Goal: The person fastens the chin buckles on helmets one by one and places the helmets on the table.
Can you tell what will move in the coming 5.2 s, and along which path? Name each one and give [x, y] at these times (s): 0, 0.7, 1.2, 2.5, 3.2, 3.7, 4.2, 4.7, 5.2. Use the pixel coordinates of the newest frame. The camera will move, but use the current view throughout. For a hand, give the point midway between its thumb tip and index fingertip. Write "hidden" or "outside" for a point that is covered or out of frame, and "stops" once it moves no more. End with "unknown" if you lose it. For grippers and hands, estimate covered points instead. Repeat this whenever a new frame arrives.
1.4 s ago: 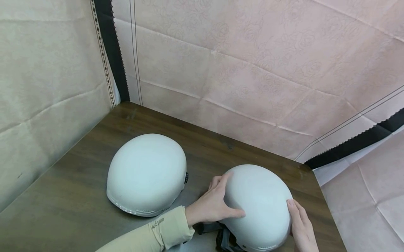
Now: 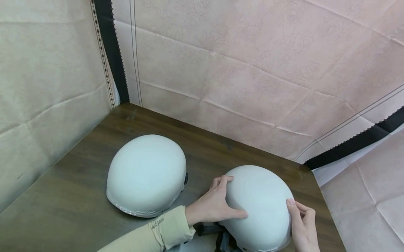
right hand: [293, 203] [293, 201] [293, 197] [296, 197] [297, 197] [296, 197] [297, 197] [300, 197] [311, 198]

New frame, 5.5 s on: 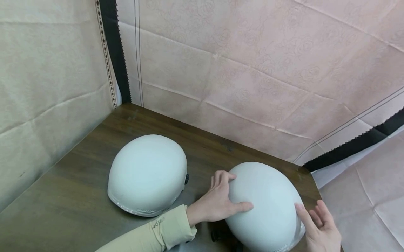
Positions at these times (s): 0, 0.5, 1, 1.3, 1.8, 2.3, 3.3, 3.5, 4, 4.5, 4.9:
left hand: [242, 189] [244, 186] [244, 186] [243, 186] [243, 186] [243, 186] [242, 183] [241, 183] [241, 185] [248, 200] [245, 198]
right hand: [308, 202] [301, 202] [301, 201] [301, 201] [302, 200] [301, 199] [298, 203] [297, 203] [295, 202] [271, 198] [264, 199]

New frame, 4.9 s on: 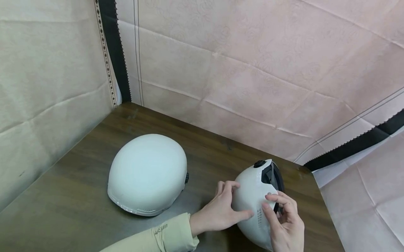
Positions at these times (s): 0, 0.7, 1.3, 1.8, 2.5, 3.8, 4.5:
white helmet with chin strap: [258, 204] [256, 203] [257, 202] [254, 200] [250, 195] stops
left hand: [245, 198] [242, 195] [240, 185] [231, 176] [220, 172] [226, 174] [226, 176]
right hand: [265, 198] [259, 199] [249, 198] [238, 198] [289, 204] [286, 214] [284, 224]

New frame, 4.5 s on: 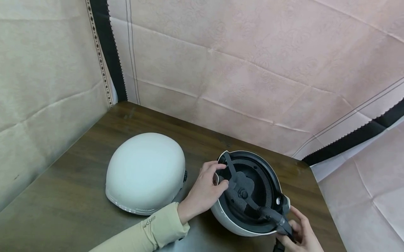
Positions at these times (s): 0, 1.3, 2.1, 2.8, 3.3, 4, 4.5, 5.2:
left hand: [225, 174] [249, 166] [277, 181] [255, 140] [254, 122] [250, 109] [257, 131] [258, 137]
right hand: [283, 220] [303, 198] [279, 185] [299, 178] [307, 181] [307, 177] [306, 173] [300, 173]

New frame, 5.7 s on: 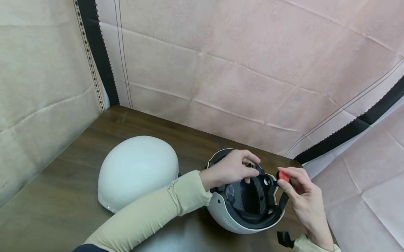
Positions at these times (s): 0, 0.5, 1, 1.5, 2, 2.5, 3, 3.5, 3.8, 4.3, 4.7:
left hand: [258, 168] [263, 175] [263, 174] [264, 175] [264, 175] [264, 176] [265, 176] [265, 178] [266, 177] [257, 175] [239, 167]
right hand: [278, 175] [269, 180] [270, 179] [268, 180] [266, 183] [267, 184] [268, 184] [264, 184] [265, 182] [263, 182] [263, 185]

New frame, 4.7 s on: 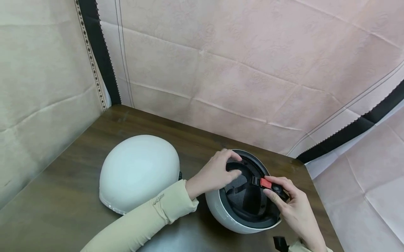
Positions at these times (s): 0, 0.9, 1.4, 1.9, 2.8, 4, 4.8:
left hand: [240, 166] [213, 164] [213, 168] [212, 166] [210, 174] [208, 172] [210, 176]
right hand: [264, 185] [283, 194] [273, 199] [276, 196] [278, 190] stops

